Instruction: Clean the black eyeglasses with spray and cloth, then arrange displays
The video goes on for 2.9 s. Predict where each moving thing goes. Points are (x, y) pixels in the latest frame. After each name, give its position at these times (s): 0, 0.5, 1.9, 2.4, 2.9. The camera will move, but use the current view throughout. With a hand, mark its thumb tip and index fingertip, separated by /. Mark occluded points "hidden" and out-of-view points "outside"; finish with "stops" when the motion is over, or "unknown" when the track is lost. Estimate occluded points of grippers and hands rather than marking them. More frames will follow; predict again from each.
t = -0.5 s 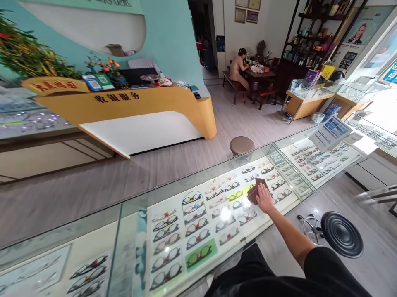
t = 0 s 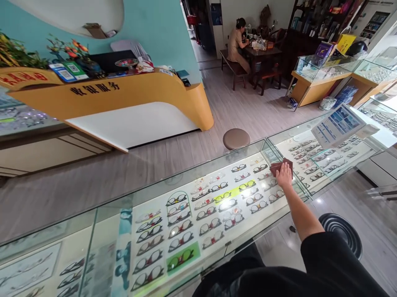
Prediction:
dark brown cloth: (279, 167) (201, 190) (264, 163) (250, 151) (128, 210)
right hand: (277, 169)/(283, 162) (197, 196)/(202, 183) (263, 165)/(267, 158) (245, 154)/(249, 147) (125, 215)/(129, 200)

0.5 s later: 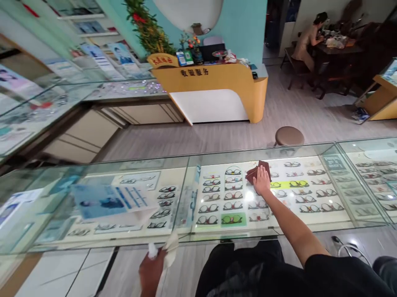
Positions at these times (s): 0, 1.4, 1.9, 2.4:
dark brown cloth: (257, 172) (325, 169) (311, 153) (204, 166)
small white spray bottle: (153, 252) hidden hidden (167, 239)
beige cleaning cloth: (171, 247) hidden hidden (174, 228)
right hand: (253, 176)/(258, 167) (324, 171)/(329, 165) (304, 154)/(309, 148) (203, 170)/(205, 160)

